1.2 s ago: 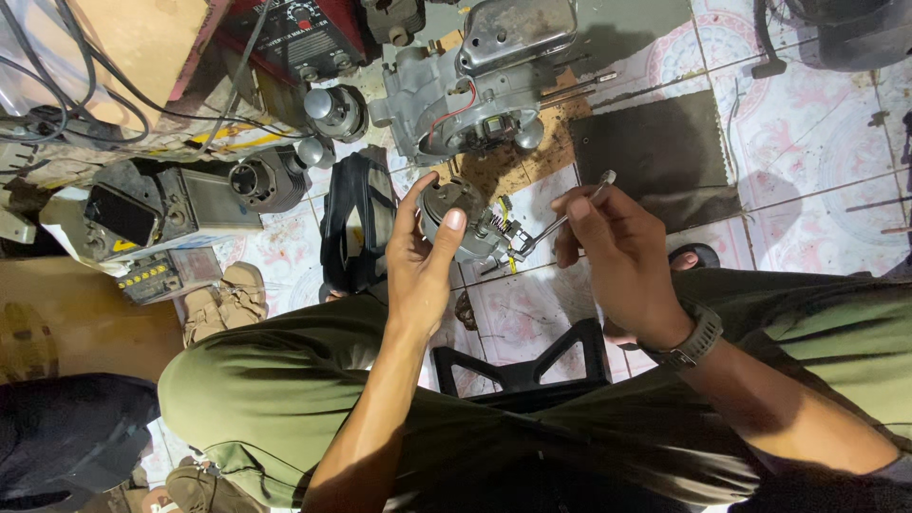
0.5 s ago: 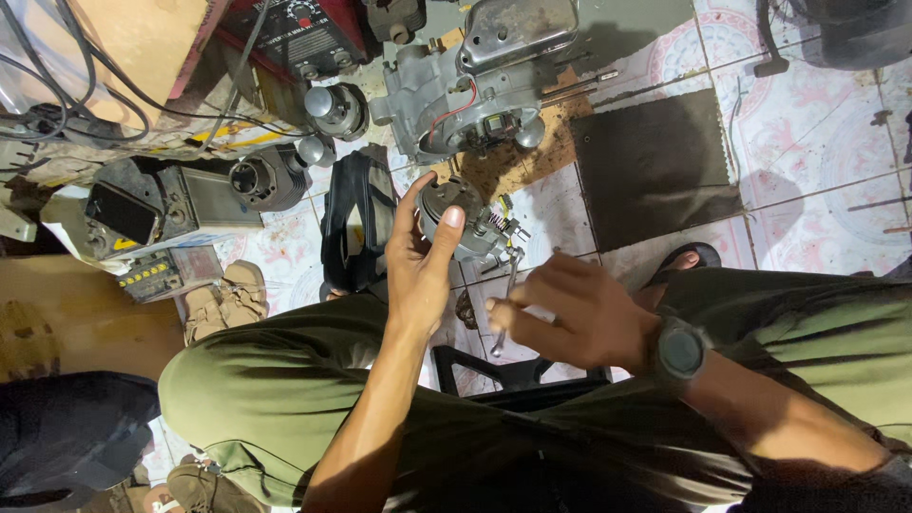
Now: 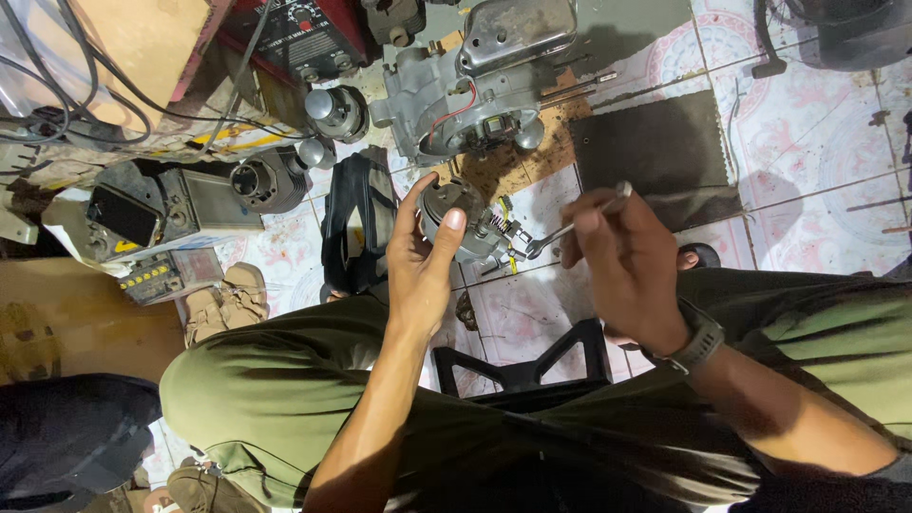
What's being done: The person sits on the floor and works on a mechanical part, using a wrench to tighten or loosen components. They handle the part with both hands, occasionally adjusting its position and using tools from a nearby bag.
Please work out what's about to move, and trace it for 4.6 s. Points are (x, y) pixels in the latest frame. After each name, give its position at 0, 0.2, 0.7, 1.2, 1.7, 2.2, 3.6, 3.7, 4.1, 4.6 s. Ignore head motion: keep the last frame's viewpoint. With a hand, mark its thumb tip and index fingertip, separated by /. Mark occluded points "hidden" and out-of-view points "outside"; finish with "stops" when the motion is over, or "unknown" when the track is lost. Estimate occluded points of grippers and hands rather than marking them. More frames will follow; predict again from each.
silver metal wrench: (577, 222) (568, 216) (559, 226) (504, 304) (572, 214) (558, 226) (573, 226) (573, 220) (558, 219) (502, 304)
right hand: (585, 223)/(560, 223) (579, 212)/(558, 217) (566, 229)/(548, 231) (512, 342)/(495, 327) (585, 212)/(563, 216) (566, 226)/(547, 230) (582, 228)/(567, 232) (584, 219)/(576, 240) (571, 212)/(548, 225) (493, 324)/(492, 323)

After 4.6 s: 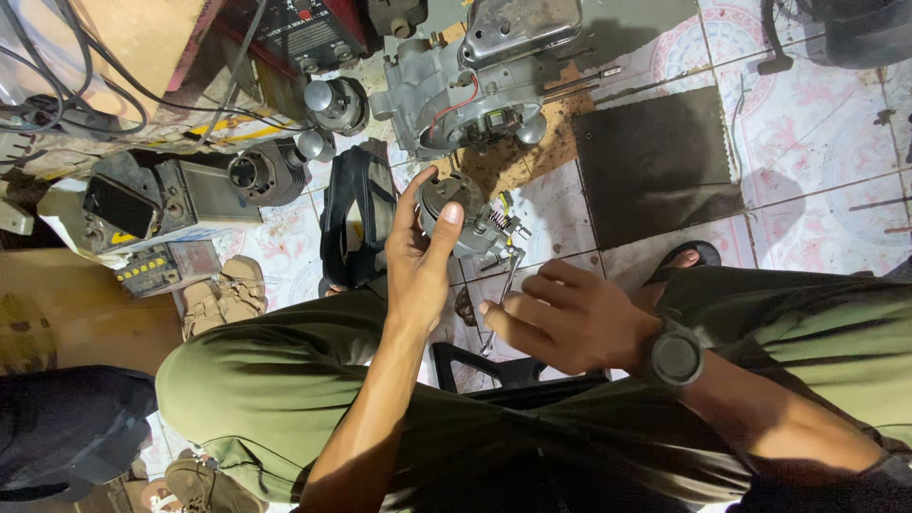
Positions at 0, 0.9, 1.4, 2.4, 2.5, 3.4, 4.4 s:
silver metal wrench: (502, 302) (563, 219) (510, 299) (568, 219) (566, 216) (506, 304) (564, 212)
right hand: (492, 322)/(491, 321) (571, 218)/(552, 217) (501, 314)/(499, 310) (580, 214)/(558, 216) (578, 212)/(555, 218) (505, 316)/(491, 316) (576, 206)/(554, 217)

